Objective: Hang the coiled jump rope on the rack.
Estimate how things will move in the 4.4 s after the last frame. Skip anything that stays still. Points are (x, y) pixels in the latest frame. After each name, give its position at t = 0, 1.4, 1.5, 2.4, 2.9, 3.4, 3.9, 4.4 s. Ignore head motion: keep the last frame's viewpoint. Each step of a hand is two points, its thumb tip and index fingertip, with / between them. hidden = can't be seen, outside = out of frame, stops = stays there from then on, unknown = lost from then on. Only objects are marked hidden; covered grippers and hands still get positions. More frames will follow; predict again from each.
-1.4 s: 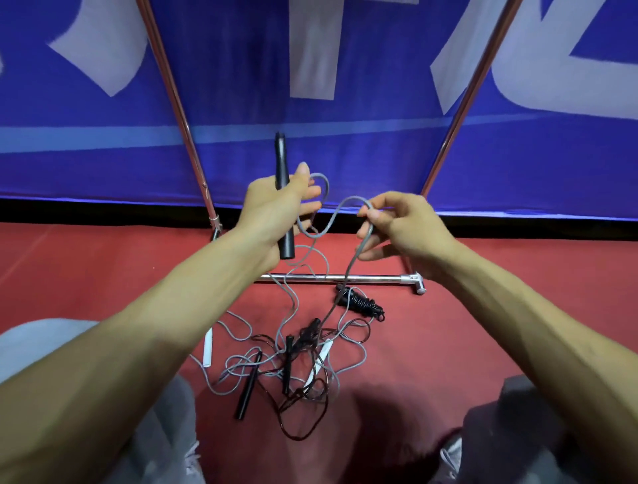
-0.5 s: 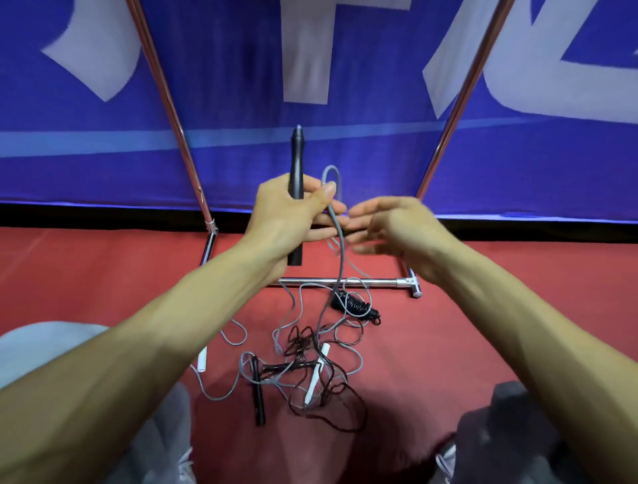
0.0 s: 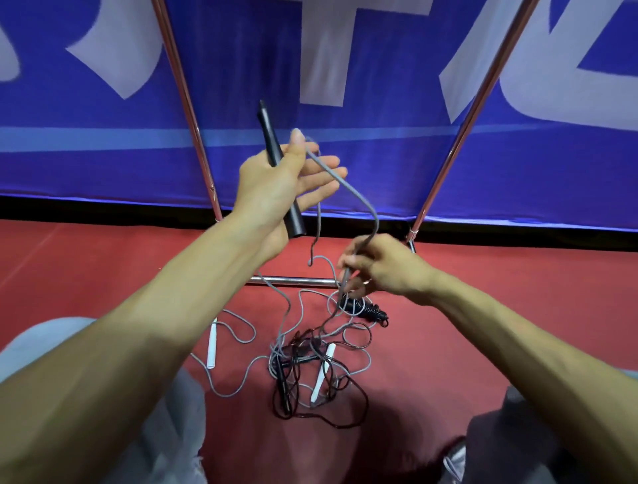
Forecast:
grey jump rope with black handles: (282, 175) (296, 177) (294, 183) (350, 226) (317, 217) (344, 238) (349, 248) (357, 238)
left hand: (300, 130)/(316, 148) (326, 148)/(339, 163) (319, 154)/(334, 174) (387, 234)/(383, 235) (340, 181)/(339, 191) (367, 240)/(361, 250) (348, 248)/(340, 237) (336, 269)/(346, 251)
right hand: (343, 260)/(341, 267) (356, 265)/(355, 273) (361, 246)/(358, 250) (441, 152)/(421, 170) (338, 253)/(344, 254) (379, 211)/(382, 219) (377, 188)/(361, 215) (388, 187)/(377, 197)

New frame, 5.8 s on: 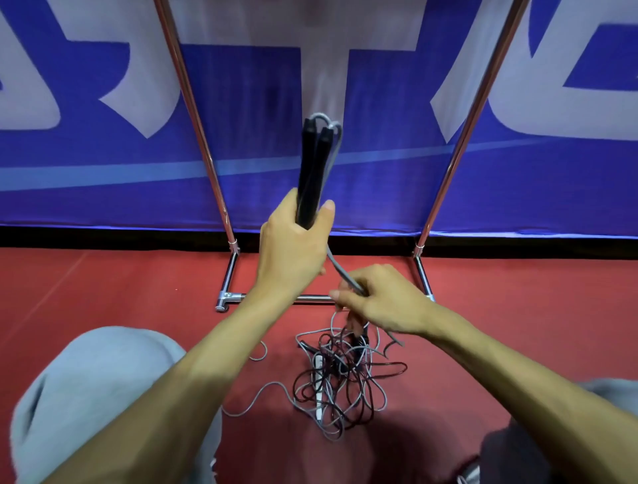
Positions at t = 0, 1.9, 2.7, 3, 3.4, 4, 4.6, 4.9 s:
grey jump rope with black handles: (312, 190) (355, 241) (375, 292) (380, 317) (370, 272) (348, 243) (341, 290) (370, 304)
left hand: (326, 199)/(310, 221) (366, 252)/(362, 251) (402, 297)/(337, 318) (392, 338)/(355, 333) (362, 295)/(370, 282) (333, 265)/(362, 240) (338, 314)/(333, 283) (383, 325)/(349, 298)
right hand: (328, 293)/(344, 311) (367, 267)/(372, 287) (373, 284)/(395, 264) (381, 314)/(389, 293) (371, 285)/(367, 290) (369, 315)/(370, 326) (364, 300)/(370, 300) (369, 282)/(379, 269)

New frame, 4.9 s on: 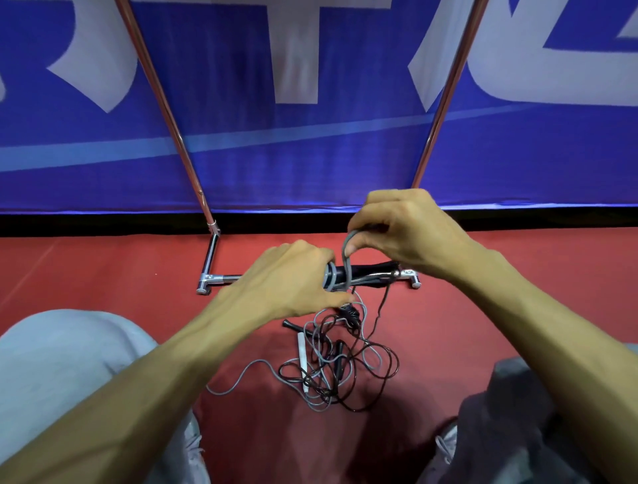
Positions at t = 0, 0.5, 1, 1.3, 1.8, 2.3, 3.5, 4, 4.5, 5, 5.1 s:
grey jump rope with black handles: (342, 275) (349, 253) (310, 204) (305, 227) (332, 269) (347, 269) (319, 253) (347, 268) (302, 195) (307, 218) (308, 225)
left hand: (356, 296)/(322, 271) (349, 272)/(344, 264) (320, 202)/(297, 215) (305, 203)/(288, 232) (358, 285)/(310, 281) (358, 288)/(338, 283) (338, 276)/(315, 254) (367, 285)/(340, 277) (313, 188)/(303, 148) (320, 222)/(303, 217) (321, 234)/(309, 228)
right hand: (337, 251)/(349, 239) (357, 255)/(362, 261) (320, 293)/(347, 299) (318, 287)/(342, 282) (333, 247)/(340, 244) (352, 252)/(371, 263) (341, 241)/(340, 238) (346, 232)/(360, 241) (326, 263)/(342, 274) (338, 245)/(357, 243) (342, 240)/(351, 235)

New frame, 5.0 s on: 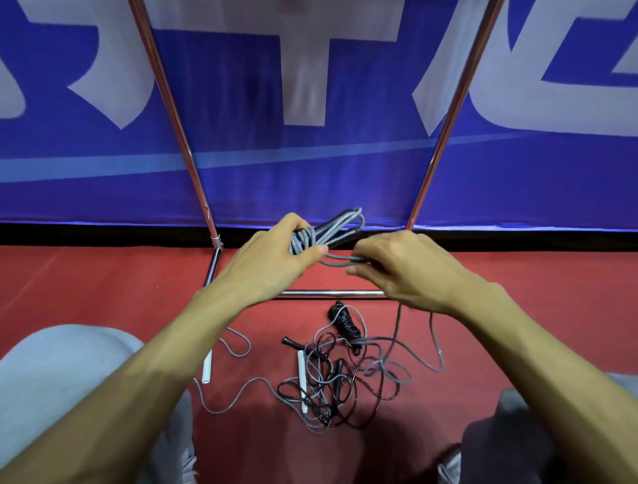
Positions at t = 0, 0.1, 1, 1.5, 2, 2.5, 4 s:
grey jump rope with black handles: (314, 239) (315, 246) (349, 288) (313, 214) (313, 258) (329, 279) (304, 249)
left hand: (327, 243)/(310, 238) (328, 255)/(315, 248) (373, 307)/(353, 291) (331, 221)/(321, 158) (324, 271)/(325, 237) (352, 295)/(338, 267) (317, 251)/(304, 227)
right hand: (344, 266)/(363, 265) (348, 262)/(357, 256) (351, 261)/(349, 271) (343, 233)/(327, 256) (336, 273)/(349, 275) (343, 264)/(357, 252) (335, 287)/(345, 293)

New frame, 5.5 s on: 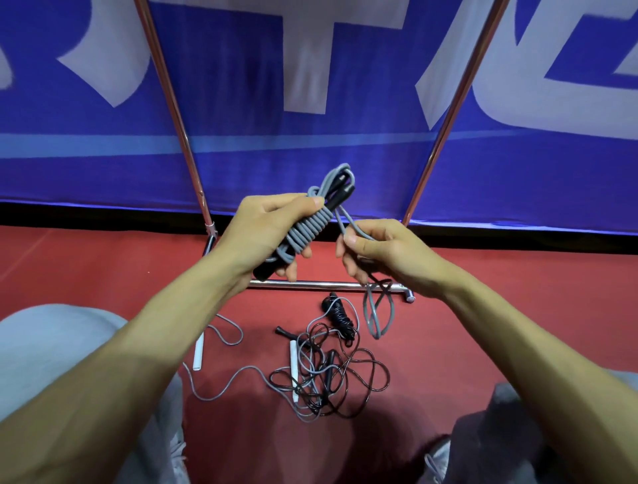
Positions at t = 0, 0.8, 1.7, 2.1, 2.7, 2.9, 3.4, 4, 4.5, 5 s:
grey jump rope with black handles: (309, 226) (304, 234) (348, 270) (344, 267) (301, 236) (314, 243) (328, 290) (312, 275) (271, 230) (274, 234)
left hand: (321, 197)/(326, 219) (321, 217)/(319, 207) (376, 278)/(376, 257) (368, 262)/(354, 268) (321, 205)/(313, 214) (337, 240)/(328, 212) (346, 299)/(352, 273) (338, 251)/(339, 265) (280, 194)/(283, 221) (289, 199)/(294, 205)
right hand: (342, 237)/(339, 256) (324, 266)/(354, 273) (354, 231)/(374, 242) (373, 232)/(380, 252) (331, 242)/(341, 275) (345, 272)/(364, 275) (342, 287)/(362, 273) (344, 249)/(352, 270) (337, 247)/(332, 247) (339, 252)/(337, 239)

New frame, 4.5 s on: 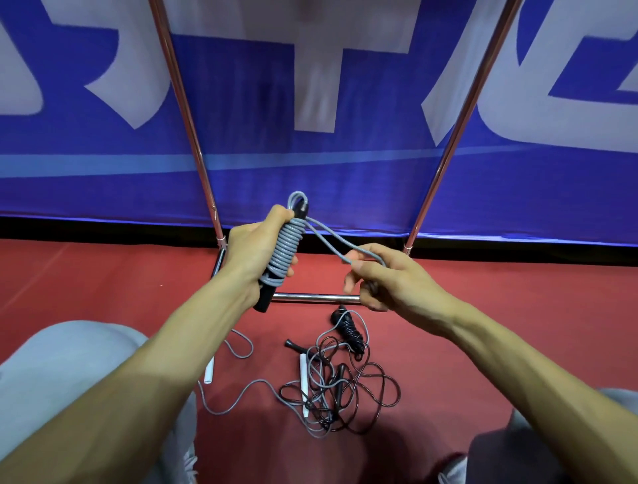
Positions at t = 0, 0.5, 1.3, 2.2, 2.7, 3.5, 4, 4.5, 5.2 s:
grey jump rope with black handles: (285, 247) (287, 250) (304, 260) (328, 263) (336, 271) (340, 270) (336, 289) (342, 278) (347, 287)
left hand: (294, 213)/(297, 238) (302, 217)/(306, 222) (315, 240)/(313, 237) (343, 254)/(342, 245) (360, 267)/(355, 247) (364, 263)/(364, 231) (366, 282)/(367, 263) (362, 279)/(367, 245) (364, 290)/(353, 252)
right hand: (349, 264)/(344, 264) (351, 268)/(348, 255) (360, 288)/(349, 287) (351, 273)/(367, 286) (354, 268)/(372, 284) (358, 266)/(379, 262) (358, 275)/(378, 274) (363, 266)/(379, 279) (356, 257)/(361, 272)

